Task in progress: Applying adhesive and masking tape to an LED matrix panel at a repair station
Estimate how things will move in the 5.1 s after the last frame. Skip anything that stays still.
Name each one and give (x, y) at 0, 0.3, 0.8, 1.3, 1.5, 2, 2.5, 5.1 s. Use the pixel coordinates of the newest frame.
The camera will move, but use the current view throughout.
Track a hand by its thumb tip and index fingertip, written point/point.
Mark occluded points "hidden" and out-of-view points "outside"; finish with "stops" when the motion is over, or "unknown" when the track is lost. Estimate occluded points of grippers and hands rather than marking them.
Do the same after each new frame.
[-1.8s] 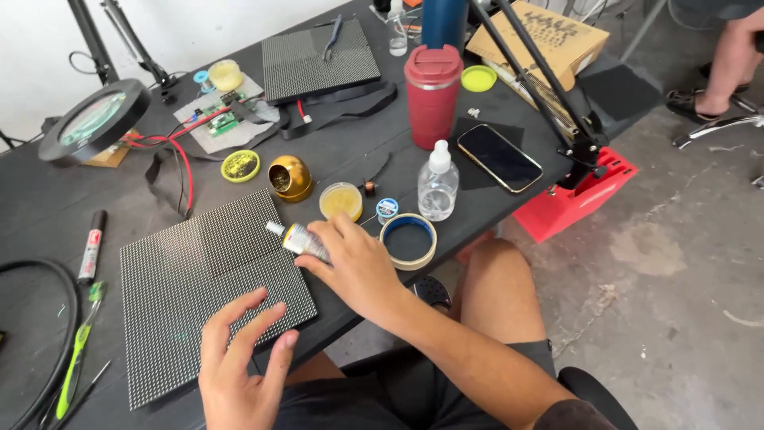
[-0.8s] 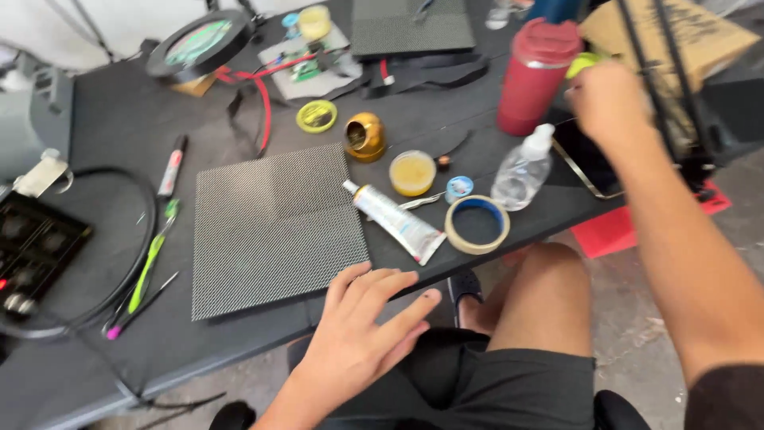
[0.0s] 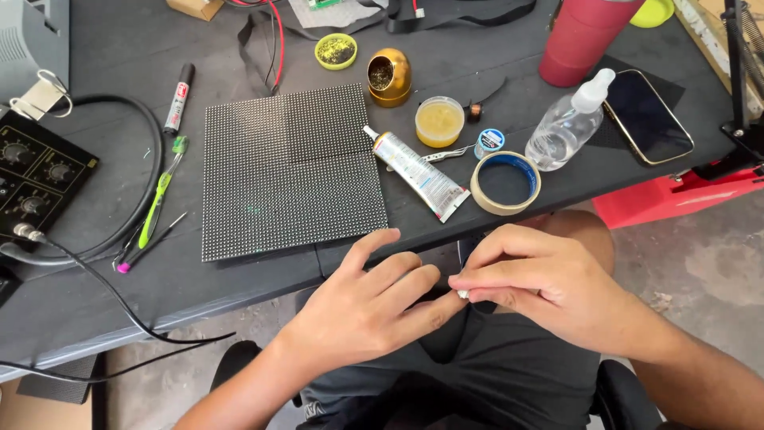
silver and yellow adhesive tube: (418, 174) (418, 174) (418, 174) (418, 174) (418, 174) (418, 174) (418, 174) outside
small white tissue wad: (463, 294) (465, 305) (485, 295) (471, 284) (472, 278) (466, 273) (609, 199) (362, 179)
left hand: (439, 286)/(450, 291) (438, 297)/(450, 302) (453, 334)/(428, 326) (454, 376)/(426, 336) (466, 392)/(437, 339) (454, 379)/(431, 330) (425, 335)/(407, 296) unknown
right hand: (476, 295)/(451, 281) (482, 305)/(457, 294) (493, 301)/(486, 287) (470, 296)/(492, 292) (472, 287)/(496, 285) (470, 278)/(476, 268) (614, 198)/(624, 206) (654, 20)/outside

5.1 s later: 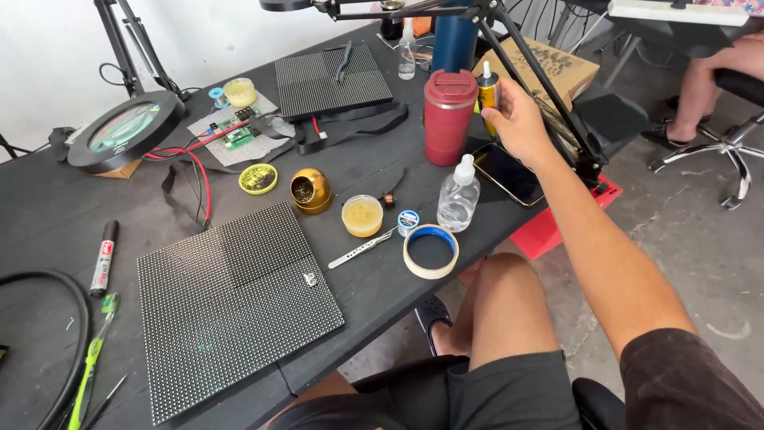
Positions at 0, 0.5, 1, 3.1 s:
silver and yellow adhesive tube: (488, 98) (481, 99) (468, 111) hidden
right hand: (484, 113)/(479, 85) (474, 118)/(477, 80) (490, 119)/(504, 83) outside

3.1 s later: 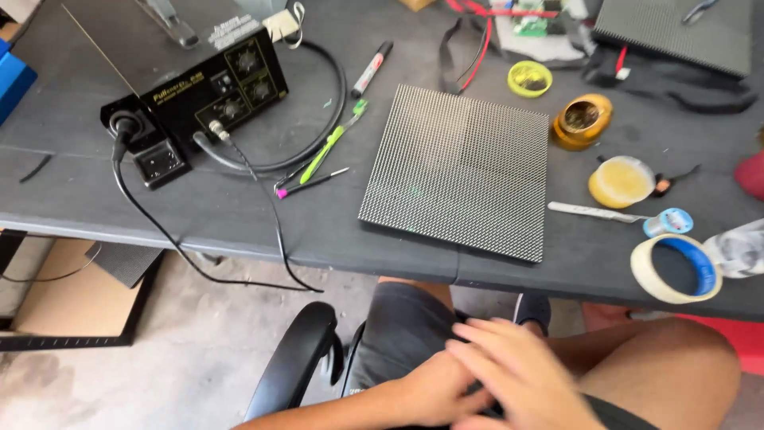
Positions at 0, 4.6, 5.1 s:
left hand: (491, 383)/(506, 372) (469, 265)/(450, 269) (459, 335)/(469, 314)

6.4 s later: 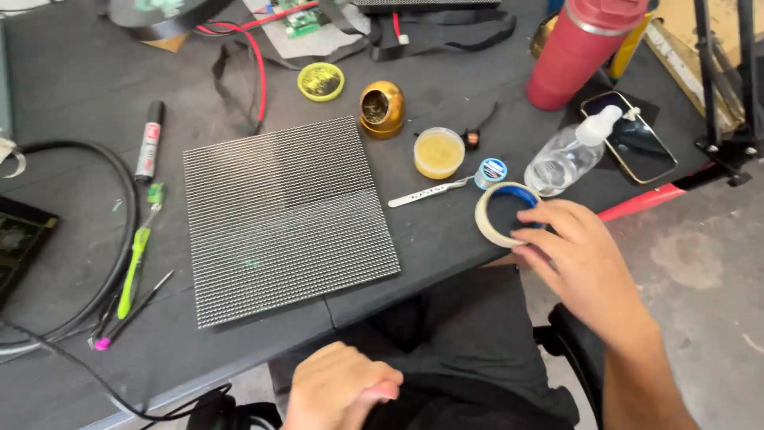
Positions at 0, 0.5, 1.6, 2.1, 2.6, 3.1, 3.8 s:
masking tape roll with blue core: (510, 214) (464, 306) (458, 331) (472, 352) (469, 344) (463, 357) outside
gray permanent marker: (149, 148) (149, 148) (149, 148) (149, 148) (147, 134) (136, 101) (360, 393)
black marker cap: (155, 112) (155, 112) (155, 112) (155, 112) (152, 112) (158, 89) hidden
left hand: (395, 391)/(396, 383) (455, 357)/(434, 309) (137, 354)/(173, 356) (112, 318)/(94, 378) (162, 160)/(150, 133) (142, 103)/(120, 111) (360, 414)/(356, 390)
right hand: (518, 247)/(516, 235) (471, 353)/(459, 327) (461, 369)/(438, 332) (474, 380)/(461, 359) (484, 376)/(462, 351) (471, 378)/(458, 348) (371, 410)/(365, 416)

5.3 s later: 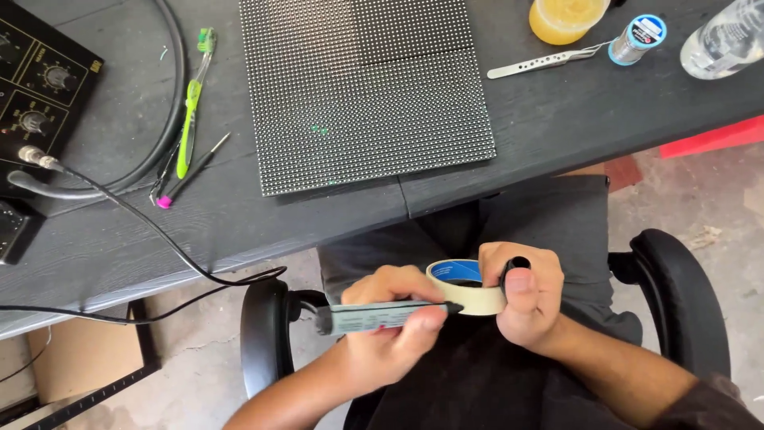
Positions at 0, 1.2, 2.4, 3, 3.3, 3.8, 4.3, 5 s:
masking tape roll with blue core: (467, 288) (472, 300) stops
gray permanent marker: (384, 315) (400, 335) (390, 331) (395, 332) (396, 335) (396, 334) (396, 343) (410, 349)
black marker cap: (517, 266) (522, 279) stops
left hand: (440, 312)/(435, 294) (453, 316)/(444, 316) (442, 317)/(438, 315) (451, 314)/(442, 309) (454, 313)/(446, 312) (455, 311)/(447, 311) (456, 320)/(447, 315) (466, 323)/(455, 325)
right hand: (517, 268)/(490, 294) (522, 280)/(493, 307) (527, 283)/(492, 306) (519, 282)/(484, 307) stops

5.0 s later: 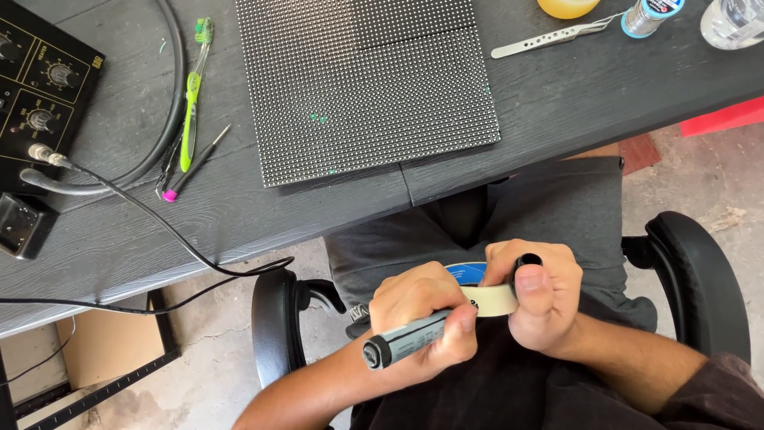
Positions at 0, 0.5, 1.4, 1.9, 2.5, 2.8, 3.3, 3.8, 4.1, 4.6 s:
masking tape roll with blue core: (479, 289) (462, 299) (473, 288) stops
gray permanent marker: (414, 334) (375, 272) (392, 312) (395, 316) (397, 322) (401, 326) (404, 332) (409, 332) (405, 338) (411, 347)
black marker cap: (526, 265) (511, 275) (518, 260) stops
left hand: (468, 308)/(459, 310) (398, 257)/(413, 255) (442, 289)/(438, 294) (448, 289)/(440, 298) (455, 299)/(448, 299) (461, 299)/(450, 297) (464, 304)/(452, 303) (467, 300)/(456, 304) (465, 306)/(457, 304) (470, 312)/(458, 311)
right hand: (527, 267)/(489, 293) (517, 276)/(469, 299) (524, 254)/(497, 293) stops

